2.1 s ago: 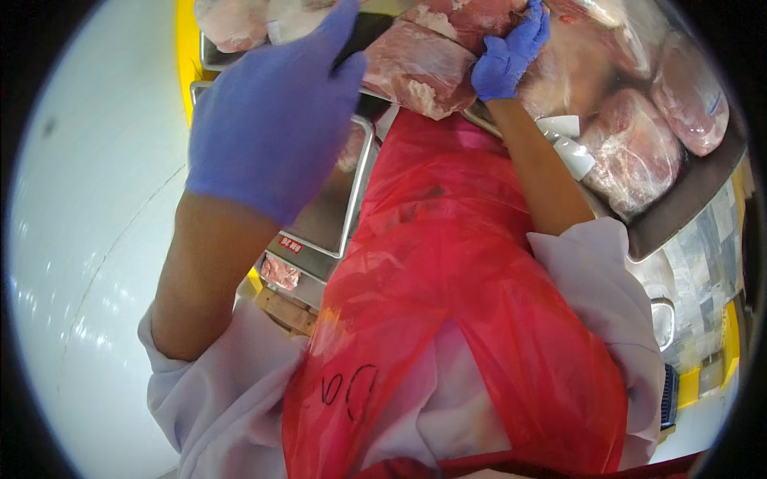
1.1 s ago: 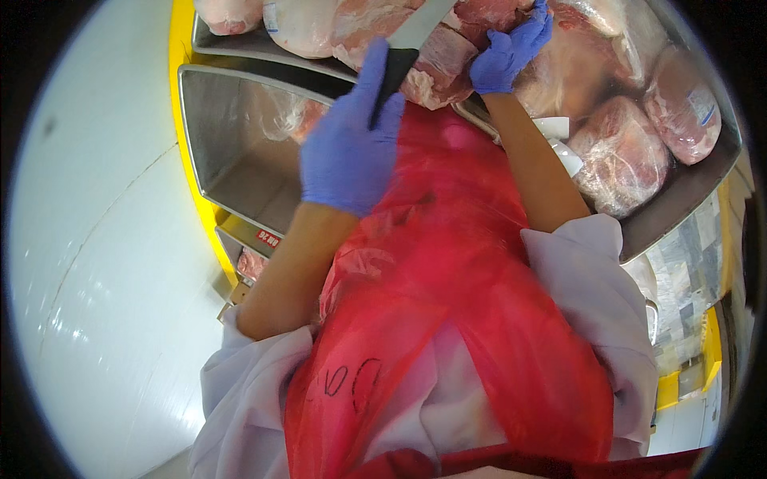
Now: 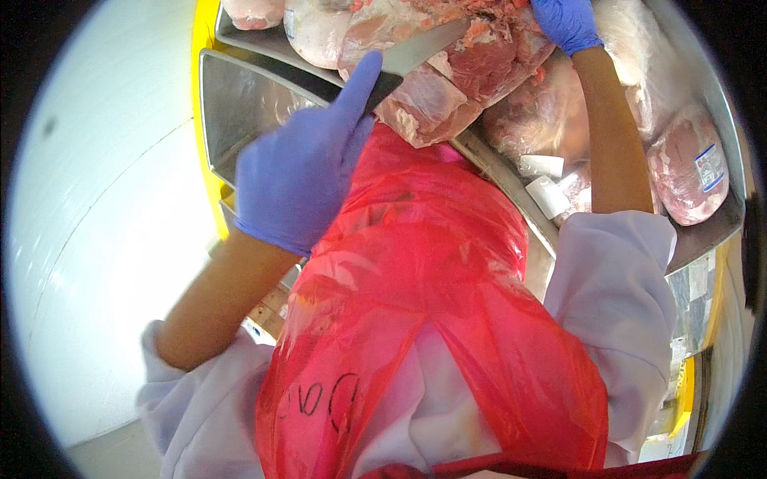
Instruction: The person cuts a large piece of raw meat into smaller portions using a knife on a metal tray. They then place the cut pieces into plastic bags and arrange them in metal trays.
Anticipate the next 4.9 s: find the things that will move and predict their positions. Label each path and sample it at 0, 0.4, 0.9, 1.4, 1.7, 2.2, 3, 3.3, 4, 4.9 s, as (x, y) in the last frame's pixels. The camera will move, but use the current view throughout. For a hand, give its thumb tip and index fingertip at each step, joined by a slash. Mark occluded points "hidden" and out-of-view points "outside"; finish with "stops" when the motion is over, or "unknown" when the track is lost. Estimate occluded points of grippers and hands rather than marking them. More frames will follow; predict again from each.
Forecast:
large knife with black handle: (398, 62) (399, 69) (424, 50) (408, 81) (414, 94) (359, 70) (362, 37) (325, 20) (318, 25) (276, 56)
left hand: (361, 126)/(370, 65) (358, 140)/(382, 69) (372, 117)/(410, 50) (391, 142)/(388, 91) (403, 143)/(392, 102) (340, 119)/(339, 85) (330, 78)/(339, 44) (290, 67)/(300, 30) (270, 47)/(284, 20) (70, 238)/(169, 204)
right hand: outside outside outside outside outside (516, 29)/(533, 16) (515, 24)/(524, 35) (528, 37)/(523, 47) (498, 48)/(518, 44) (230, 28)/(234, 23)

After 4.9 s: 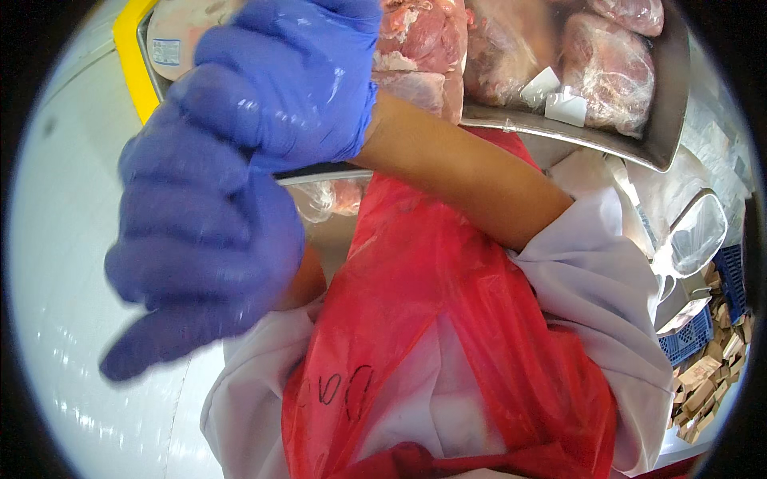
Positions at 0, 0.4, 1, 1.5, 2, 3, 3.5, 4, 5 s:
large knife with black handle: (264, 108) (256, 129) (304, 33) outside (306, 15) outside outside (403, 4) outside
left hand: (127, 366)/(227, 287) (90, 338)/(207, 266) (67, 141)/(161, 164) (107, 92)/(167, 116) (170, 70)/(188, 91) unknown
right hand: (207, 120)/(208, 111) (205, 110)/(211, 93) (228, 61)/(237, 49) (233, 33)/(238, 31) (233, 51)/(238, 48) outside outside outside outside

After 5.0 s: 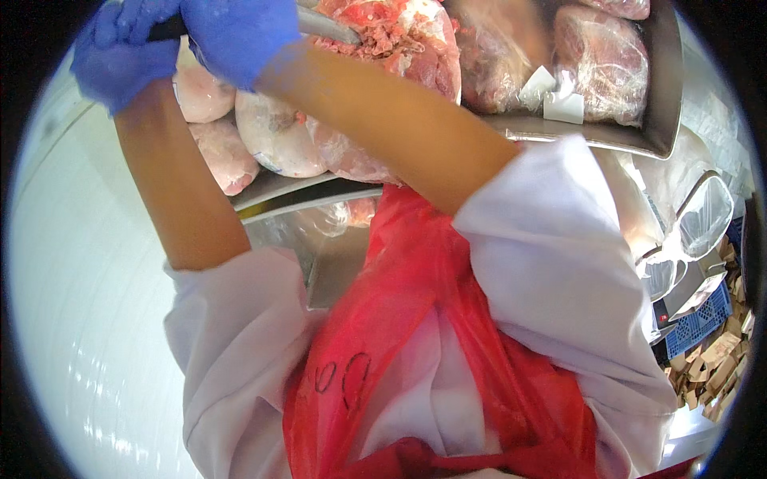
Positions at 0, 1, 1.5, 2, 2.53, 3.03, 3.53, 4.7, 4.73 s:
large knife with black handle: (302, 20) (335, 47) (280, 143) (322, 73) (323, 58) (342, 78) (336, 117) (328, 148) (329, 145)
right hand: (199, 13)/(200, 5) (262, 71)/(262, 67) (253, 156)/(237, 131) (265, 146)/(256, 140) (262, 107)/(257, 102) (306, 133)/(291, 130) (319, 168)/(302, 167) (404, 11)/(397, 10) (404, 11)/(397, 9)

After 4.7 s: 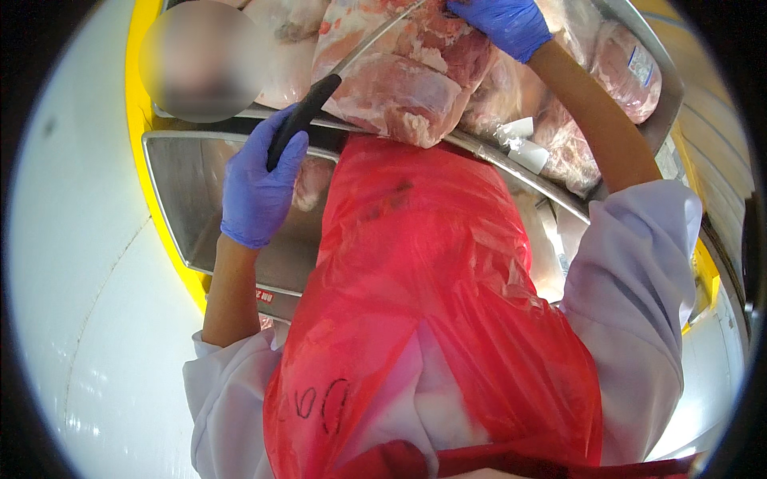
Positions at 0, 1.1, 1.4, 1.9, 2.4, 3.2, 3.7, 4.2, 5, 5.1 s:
large knife with black handle: (343, 67) (387, 2) (472, 15) (435, 49) (409, 70) (365, 80) (403, 55) (404, 26) (454, 19) (459, 19)
left hand: (301, 134)/(289, 110) (313, 34)/outside (424, 86)/(501, 48) (401, 122)/(422, 68) (403, 136)/(402, 93) (376, 141)/(352, 108) (344, 113)/(379, 58) (381, 43)/(403, 4) (444, 71)/(491, 28) (425, 77)/(482, 33)
right hand: (472, 10)/(467, 6) (524, 23)/(524, 19) (483, 56)/(490, 52) (465, 43)/(490, 32) (478, 43)/(499, 32) (478, 40)/(501, 30) outside outside outside outside

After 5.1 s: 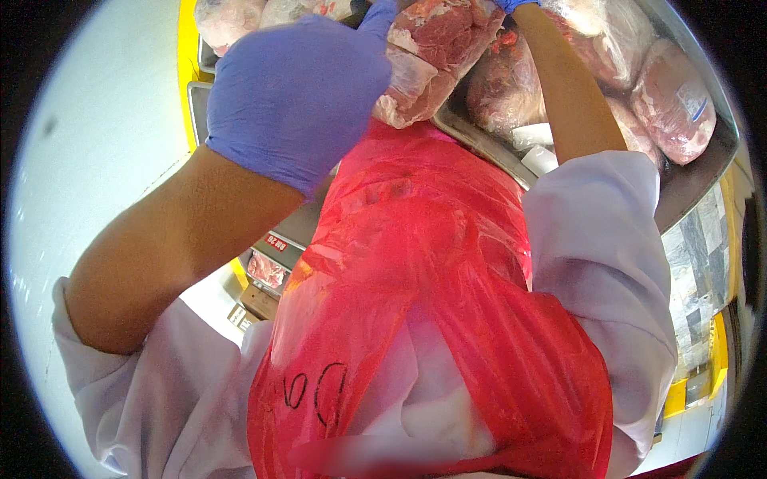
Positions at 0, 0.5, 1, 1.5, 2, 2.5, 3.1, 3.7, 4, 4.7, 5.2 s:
large knife with black handle: (363, 7) (331, 32) (333, 25) (341, 52) (319, 57) (326, 63) (281, 36) (350, 38) (365, 58) (284, 38) (351, 45)
left hand: (329, 73)/(399, 16) (300, 84)/(319, 44) (303, 70)/(308, 39) (317, 101)/(316, 70) (302, 107)/(298, 76) (306, 111)/(303, 79) (248, 87)/(261, 47) (319, 95)/(328, 51) (358, 119)/(349, 76) (239, 86)/(264, 42) (333, 104)/(334, 60)
right hand: outside outside outside outside outside/(457, 6) outside (513, 37)/(515, 30) (474, 23)/(476, 26) (476, 19)/(480, 23) (478, 20)/(483, 26) (474, 20)/(476, 25)

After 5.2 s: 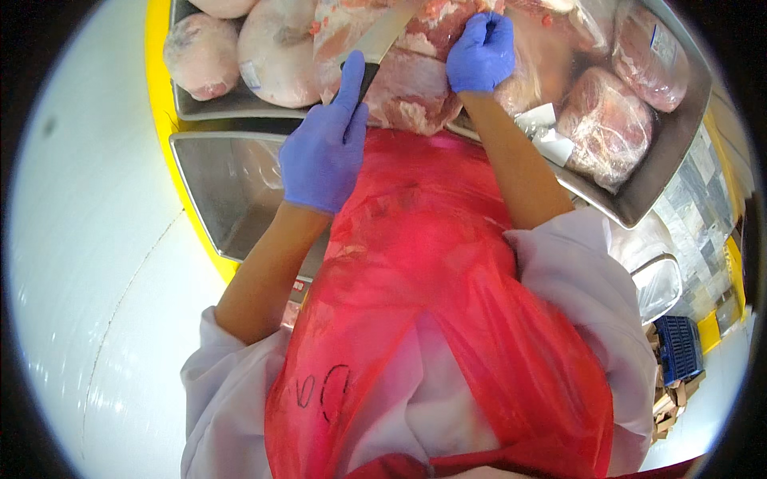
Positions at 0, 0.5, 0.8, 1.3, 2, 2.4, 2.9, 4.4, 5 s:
large knife with black handle: (375, 46) (370, 51) (330, 66) (330, 53) (488, 58) (580, 105) (577, 155) (569, 154) (579, 126)
left hand: (362, 110)/(360, 61) (352, 99)/(347, 64) (319, 118)/(312, 83) (312, 108)/(306, 74) (435, 117)/(430, 93) outside outside outside (447, 36)/(456, 29)
right hand: (478, 15)/(478, 20) (483, 12)/(485, 18) (478, 3)/outside (435, 2)/outside (470, 83)/(462, 74) (545, 115)/(532, 107) (544, 160)/(539, 149) (532, 160)/(529, 148) (537, 130)/(530, 116)

